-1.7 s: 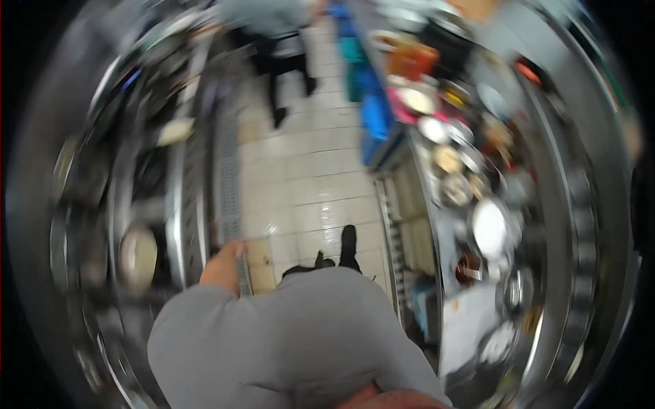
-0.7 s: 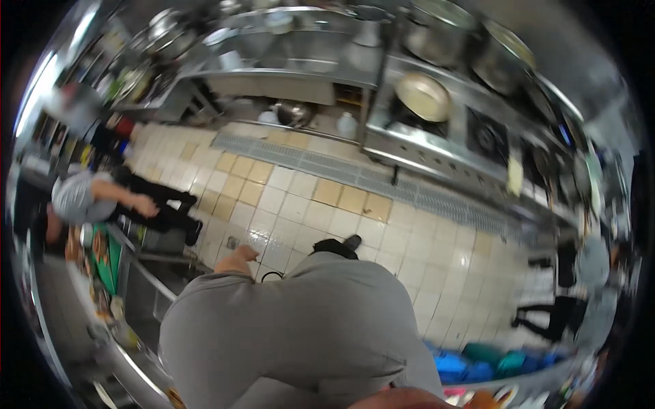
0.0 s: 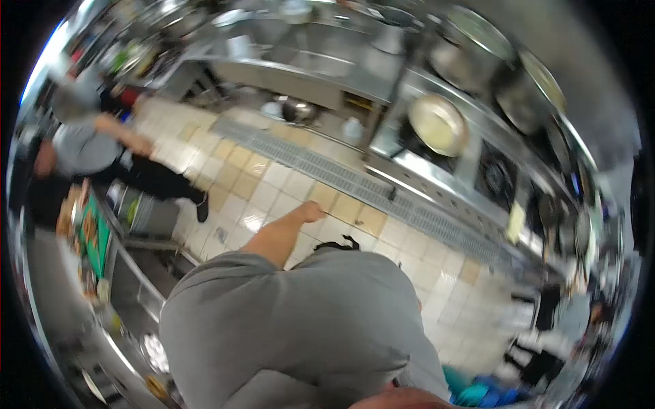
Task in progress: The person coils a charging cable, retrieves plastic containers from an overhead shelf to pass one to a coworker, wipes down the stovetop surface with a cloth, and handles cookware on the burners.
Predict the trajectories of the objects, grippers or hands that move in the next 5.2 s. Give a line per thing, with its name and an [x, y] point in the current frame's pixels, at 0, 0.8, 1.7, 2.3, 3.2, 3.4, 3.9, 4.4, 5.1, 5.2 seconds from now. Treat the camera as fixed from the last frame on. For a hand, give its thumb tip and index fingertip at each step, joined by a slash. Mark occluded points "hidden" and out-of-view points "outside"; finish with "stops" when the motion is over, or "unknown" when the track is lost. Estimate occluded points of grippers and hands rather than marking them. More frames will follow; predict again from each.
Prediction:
silver frying pan with black handle: [438, 125] [452, 131] [348, 50] [286, 20] [364, 65] [420, 106] [442, 127] stops
pale yellow cloth: [515, 222] [515, 222] [515, 222] [515, 222] [515, 222] [515, 222] [515, 219] [492, 206] [386, 142] [383, 138]
left hand: [326, 210]/[324, 210] [450, 179]/[443, 184] [349, 75]/[346, 79] [291, 51]/[281, 50] [377, 113]/[376, 113] [422, 152]/[421, 151] [439, 171]/[438, 168] [395, 153]/[390, 161] [215, 226]/[216, 236] [216, 222]/[216, 230]
right hand: [407, 294]/[405, 295] [468, 307]/[466, 308] [452, 264]/[450, 266] [430, 273]/[428, 277] [462, 277]/[462, 279] [486, 262]/[483, 263] [520, 218]/[526, 210] [489, 213]/[499, 203] [381, 149]/[391, 138] [375, 146]/[383, 139]

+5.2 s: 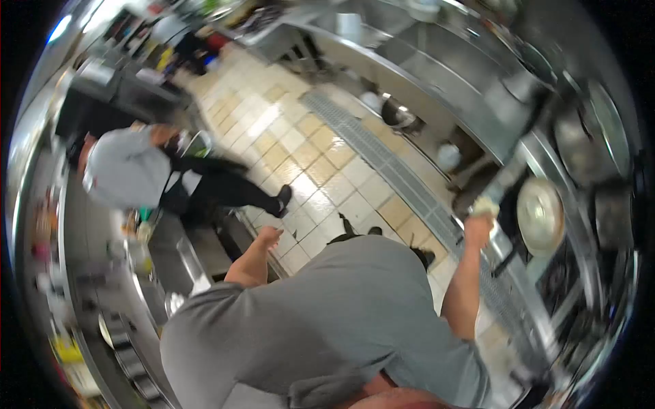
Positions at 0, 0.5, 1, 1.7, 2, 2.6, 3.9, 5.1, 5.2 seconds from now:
pale yellow cloth: [484, 208] [487, 211] [520, 156] [488, 203] [513, 166] [492, 192] [491, 205] [526, 287] [525, 285]
left hand: [282, 227]/[280, 233] [320, 202]/[319, 201] [353, 154]/[352, 153] [354, 125]/[352, 126] [378, 124]/[374, 123] [362, 134]/[360, 137] [373, 143]/[372, 143] [531, 292]/[534, 290] [531, 286]/[534, 287]
right hand: [474, 217]/[484, 211] [477, 216]/[488, 204] [519, 151]/[521, 148] [485, 202]/[493, 195] [513, 165]/[520, 161] [490, 195]/[501, 186] [479, 212]/[495, 203] [522, 321]/[524, 319] [512, 315]/[511, 313]

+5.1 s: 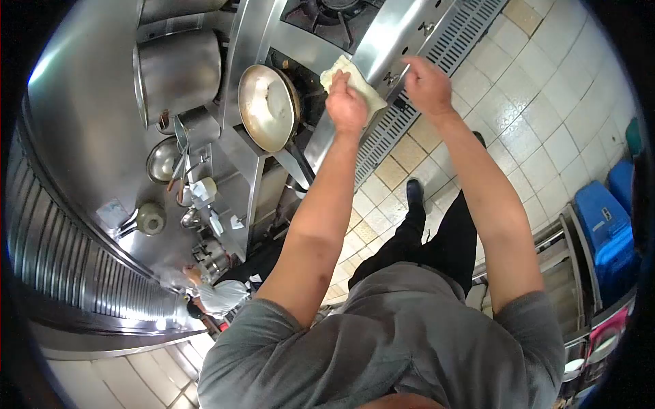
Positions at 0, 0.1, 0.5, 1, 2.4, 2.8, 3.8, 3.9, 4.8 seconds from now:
pale yellow cloth: [351, 84] [354, 84] [359, 85] [359, 87] [358, 85] [342, 78] [306, 56] [301, 59] [289, 51]
left hand: [346, 83]/[346, 72] [342, 83]/[343, 70] [342, 82]/[344, 70] [342, 82]/[344, 70] [341, 79]/[343, 69] [352, 86]/[335, 69] [318, 57]/[301, 51] [314, 58]/[294, 56] [296, 44]/[277, 50]
right hand: [407, 68]/[407, 60] [421, 72]/[423, 71] [402, 74]/[401, 78] [394, 76]/[398, 76] [413, 79]/[415, 81] [529, 214]/[527, 215] [558, 116]/[553, 108] [566, 116]/[561, 108] [553, 42]/[550, 39]

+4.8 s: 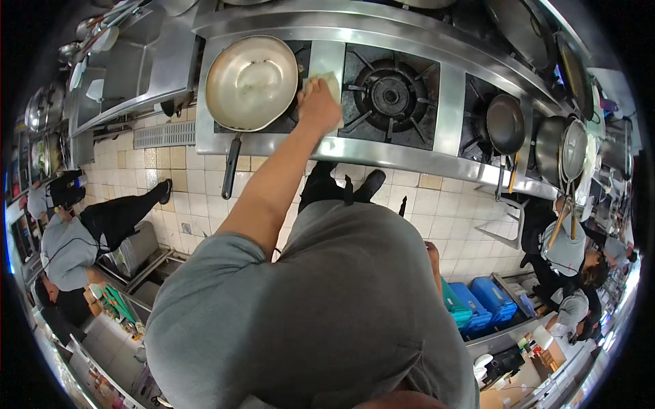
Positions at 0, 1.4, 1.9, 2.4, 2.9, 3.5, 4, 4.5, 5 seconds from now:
pale yellow cloth: [323, 90] [327, 94] [327, 101] [323, 51] [325, 34] [310, 15] [387, 19] [466, 45] [389, 19]
left hand: [334, 97]/[319, 74] [335, 109]/[318, 80] [333, 119]/[322, 91] [334, 66]/[335, 46] [334, 44]/[337, 28] [307, 10]/[307, 5] [404, 33]/[398, 28] [469, 70]/[471, 61] [402, 21]/[385, 17]
right hand: [421, 244]/[421, 239] [425, 227]/[426, 222] [422, 243]/[423, 239] [424, 240]/[425, 235] [417, 252]/[419, 248] [421, 246]/[422, 242] [397, 272]/[396, 276] [432, 258]/[430, 255] [415, 270]/[418, 272]

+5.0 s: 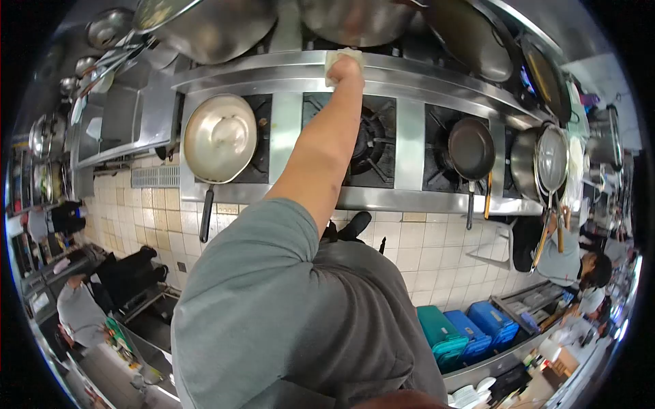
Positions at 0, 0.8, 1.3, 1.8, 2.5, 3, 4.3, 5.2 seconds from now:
pale yellow cloth: [344, 61] [238, 72] [218, 77] [185, 80] [202, 78] [198, 80] [335, 172] [404, 180]
left hand: [356, 62]/[341, 60] [228, 64]/[231, 82] [199, 71]/[212, 75] [170, 77]/[174, 72] [186, 74]/[191, 72] [189, 71]/[197, 74] [308, 162]/[351, 158] [401, 169]/[401, 163]
right hand: [395, 304]/[399, 305] [397, 261]/[395, 263] [393, 250]/[388, 245] [388, 249]/[383, 244] [381, 240]/[380, 235] [378, 270]/[376, 264] [414, 271]/[412, 270] [390, 308]/[389, 306]

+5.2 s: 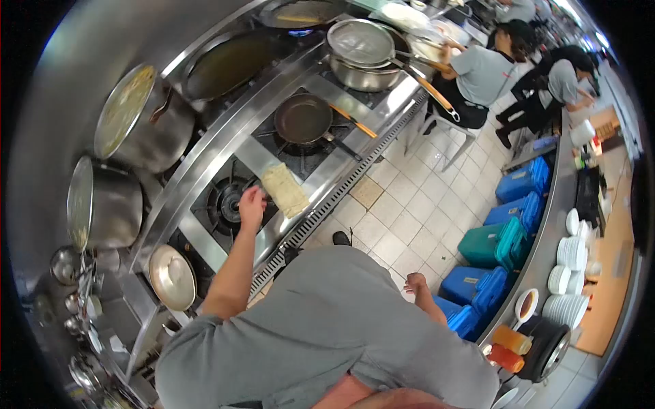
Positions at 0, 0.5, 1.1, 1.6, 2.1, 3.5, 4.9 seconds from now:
left hand: [259, 188]/[260, 185] [269, 221]/[270, 216] [290, 280]/[288, 280] [380, 266]/[376, 270] [388, 271]/[382, 276] [384, 279]/[379, 283] [363, 312]/[360, 312]
right hand: [407, 274]/[405, 274] [427, 228]/[427, 226] [443, 147]/[441, 150] [425, 99]/[426, 96] [407, 101]/[406, 100] [407, 127]/[408, 129] [439, 127]/[442, 123]

